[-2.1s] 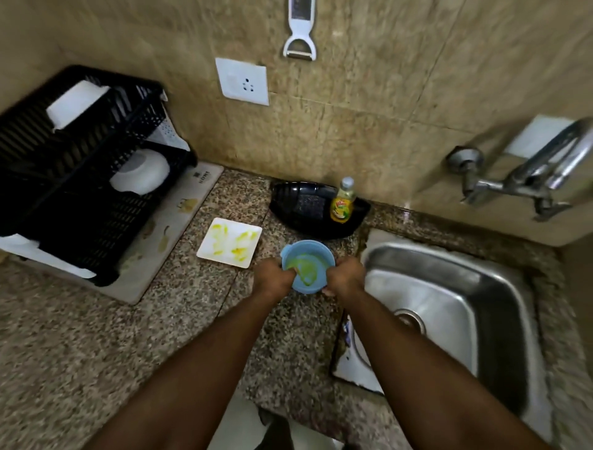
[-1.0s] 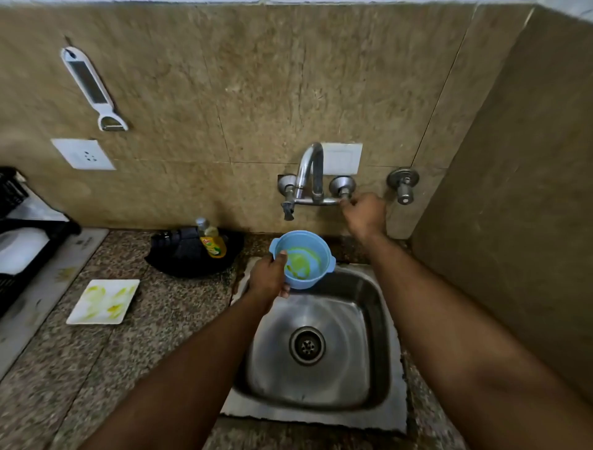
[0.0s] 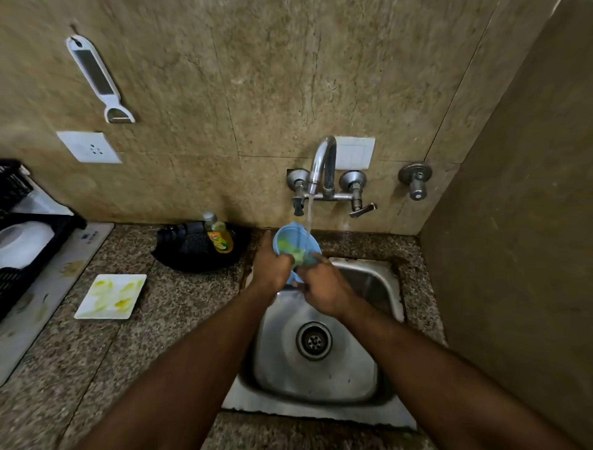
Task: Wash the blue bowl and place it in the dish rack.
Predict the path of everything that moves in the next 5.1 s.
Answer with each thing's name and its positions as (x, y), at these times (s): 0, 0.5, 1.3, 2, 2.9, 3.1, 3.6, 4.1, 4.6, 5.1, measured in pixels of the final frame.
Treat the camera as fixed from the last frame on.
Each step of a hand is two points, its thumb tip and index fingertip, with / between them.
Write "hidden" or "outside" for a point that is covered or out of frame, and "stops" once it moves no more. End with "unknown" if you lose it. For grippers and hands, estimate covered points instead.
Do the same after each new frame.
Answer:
blue plastic bowl: (296, 251) (299, 267) (295, 257) (298, 264) (301, 258) (303, 278) (314, 276) (319, 289) (303, 299) (299, 278)
left hand: (289, 257)/(288, 239) (284, 270)/(285, 255) (289, 271)/(286, 252) (295, 279)/(294, 262) (297, 273)/(289, 254) (292, 291)/(296, 274) (301, 285)/(306, 289) (298, 285)/(302, 288) (299, 272)/(295, 283) (288, 281)/(294, 264)
right hand: (299, 285)/(297, 279) (321, 297)/(312, 296) (305, 292)/(307, 287) (315, 281)/(307, 274) (317, 282)/(310, 276) (326, 290)/(319, 279) (331, 298)/(337, 304) (327, 309)/(323, 305) (304, 298)/(301, 288) (327, 305)/(314, 285)

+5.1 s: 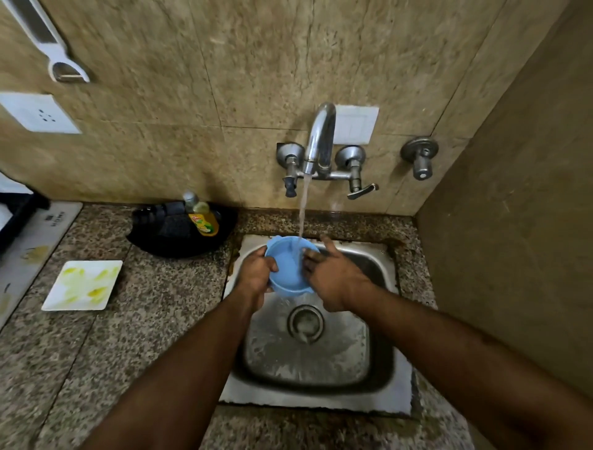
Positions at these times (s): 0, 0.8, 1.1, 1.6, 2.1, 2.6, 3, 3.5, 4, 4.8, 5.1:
blue plastic bowl: (291, 265) (295, 238) (287, 245) (288, 253) (298, 272) (309, 280) (312, 273) (323, 249) (316, 240) (309, 253) (318, 249)
left hand: (279, 270)/(285, 250) (273, 234)/(276, 224) (269, 241)/(282, 225) (279, 234)/(283, 237) (308, 238)/(287, 255) (311, 247)/(298, 265) (296, 257)/(301, 259) (304, 253)/(309, 253) (301, 257)/(301, 229) (291, 252)/(293, 259) (293, 228)/(312, 245)
right hand: (322, 293)/(307, 272) (294, 280)/(288, 277) (313, 261)/(301, 246) (309, 236)/(297, 219) (315, 246)/(318, 253) (327, 258)/(327, 261) (336, 258)/(336, 261) (349, 247)/(351, 246) (324, 259)/(333, 242) (327, 260)/(325, 257) (321, 267)/(338, 247)

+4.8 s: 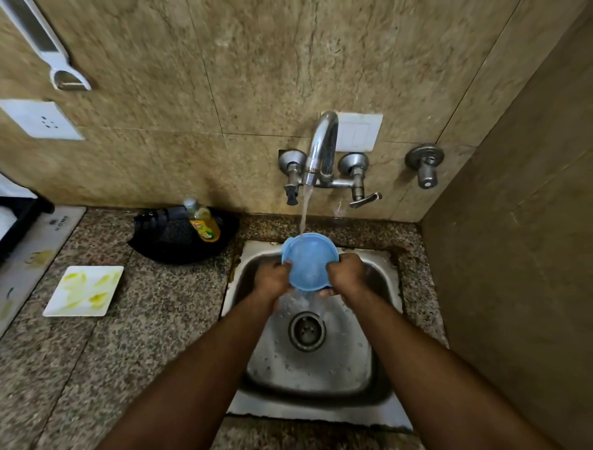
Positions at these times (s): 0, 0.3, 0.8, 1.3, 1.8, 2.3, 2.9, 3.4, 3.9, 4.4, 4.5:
blue plastic bowl: (310, 262) (320, 258) (298, 275) (286, 271) (289, 270) (286, 286) (289, 280) (286, 281) (284, 285) (293, 285) (297, 286)
left hand: (292, 260)/(295, 267) (294, 237)/(313, 253) (294, 251)/(305, 252) (283, 256)/(299, 257) (279, 264)/(292, 263) (279, 260)/(294, 263) (286, 274)/(297, 263) (282, 244)/(299, 256) (282, 242)/(298, 255) (290, 254)/(299, 260) (291, 262)/(298, 263)
right hand: (329, 269)/(327, 265) (322, 277)/(340, 257) (304, 270)/(302, 245) (293, 263)/(290, 239) (293, 295)/(296, 237) (282, 265)/(289, 249) (283, 268)/(289, 243) (293, 256)/(291, 249) (288, 254)/(285, 252) (297, 248)/(290, 258) (296, 250)/(294, 259)

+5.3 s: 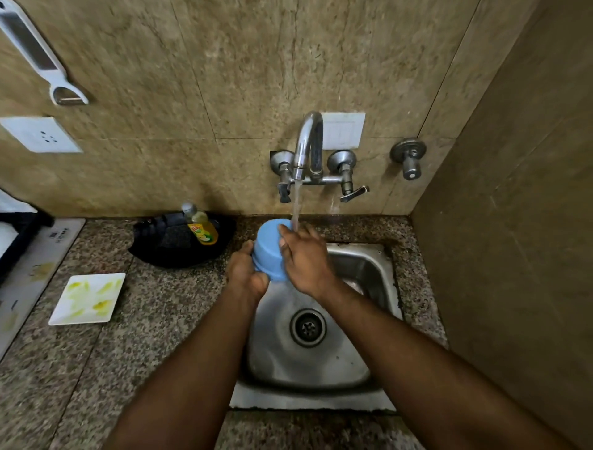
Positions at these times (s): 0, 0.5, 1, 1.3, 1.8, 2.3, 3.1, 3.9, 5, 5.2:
blue plastic bowl: (273, 250) (304, 251) (309, 233) (297, 252) (302, 267) (305, 239) (300, 250) (305, 241) (300, 258) (301, 252)
left hand: (253, 244)/(266, 243) (309, 258)/(310, 246) (289, 248)/(281, 224) (282, 241)/(281, 237) (273, 242)/(282, 255) (288, 248)/(295, 248) (278, 252)/(285, 262) (277, 241)/(290, 241) (283, 241)/(286, 235) (275, 243)/(286, 240)
right hand: (283, 241)/(281, 226) (308, 230)/(296, 250) (321, 235)/(314, 234) (312, 250)/(306, 247) (323, 264)/(316, 257) (327, 233)/(320, 210) (313, 234)/(312, 237) (321, 266)/(318, 228) (328, 219)/(356, 174) (294, 243)/(326, 202)

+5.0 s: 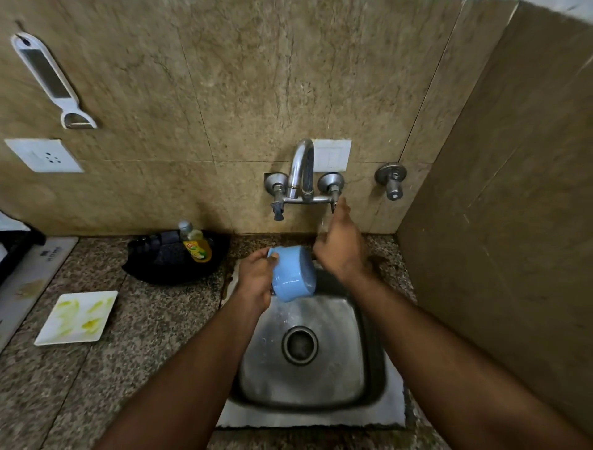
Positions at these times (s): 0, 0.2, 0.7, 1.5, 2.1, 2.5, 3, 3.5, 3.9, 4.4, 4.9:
blue plastic bowl: (293, 273) (294, 267) (297, 271) (303, 252) (306, 248) (307, 238) (304, 262) (289, 283) (282, 295) (273, 287) (277, 304)
left hand: (277, 256)/(280, 251) (269, 258)/(279, 256) (270, 250)/(278, 258) (268, 225)/(279, 244) (265, 222)/(280, 242) (263, 213)/(278, 230) (268, 241)/(274, 259) (257, 275)/(267, 269) (247, 287)/(259, 280) (241, 291)/(251, 280) (241, 316)/(239, 323)
right hand: (319, 235)/(344, 194) (288, 257)/(318, 220) (289, 268)/(307, 253) (296, 228)/(304, 236) (295, 225)/(302, 229) (295, 212)/(306, 221) (291, 243)/(310, 241) (281, 269)/(303, 258) (315, 289)/(307, 304) (304, 299)/(299, 303) (309, 310)/(303, 309)

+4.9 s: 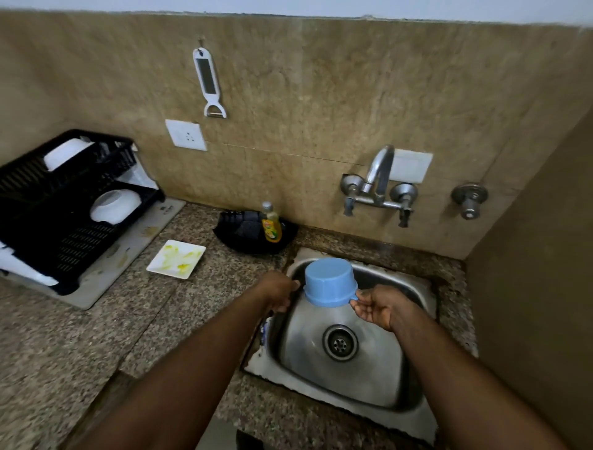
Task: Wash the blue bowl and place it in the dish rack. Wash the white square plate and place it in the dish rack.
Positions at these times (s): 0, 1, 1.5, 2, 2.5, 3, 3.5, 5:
blue plastic bowl: (330, 282) (88, 243) (60, 236) (60, 238) (56, 239) (56, 239) (56, 239) hidden
white square plate: (176, 259) (176, 259) (176, 259) (176, 259) (176, 259) (172, 259) (195, 268) (349, 246)
left hand: (296, 286)/(293, 292) (38, 234)/(25, 208) (13, 216)/(13, 201) (13, 217)/(12, 200) (18, 220)/(11, 204) (128, 251)/(127, 255) (164, 259)/(164, 263) (325, 242)/(329, 245)
right hand: (357, 299)/(351, 297) (124, 253)/(124, 255) (81, 242)/(82, 247) (72, 239)/(72, 243) (102, 247)/(95, 244) (179, 252)/(193, 248) (211, 269)/(212, 269) (413, 206)/(407, 219)

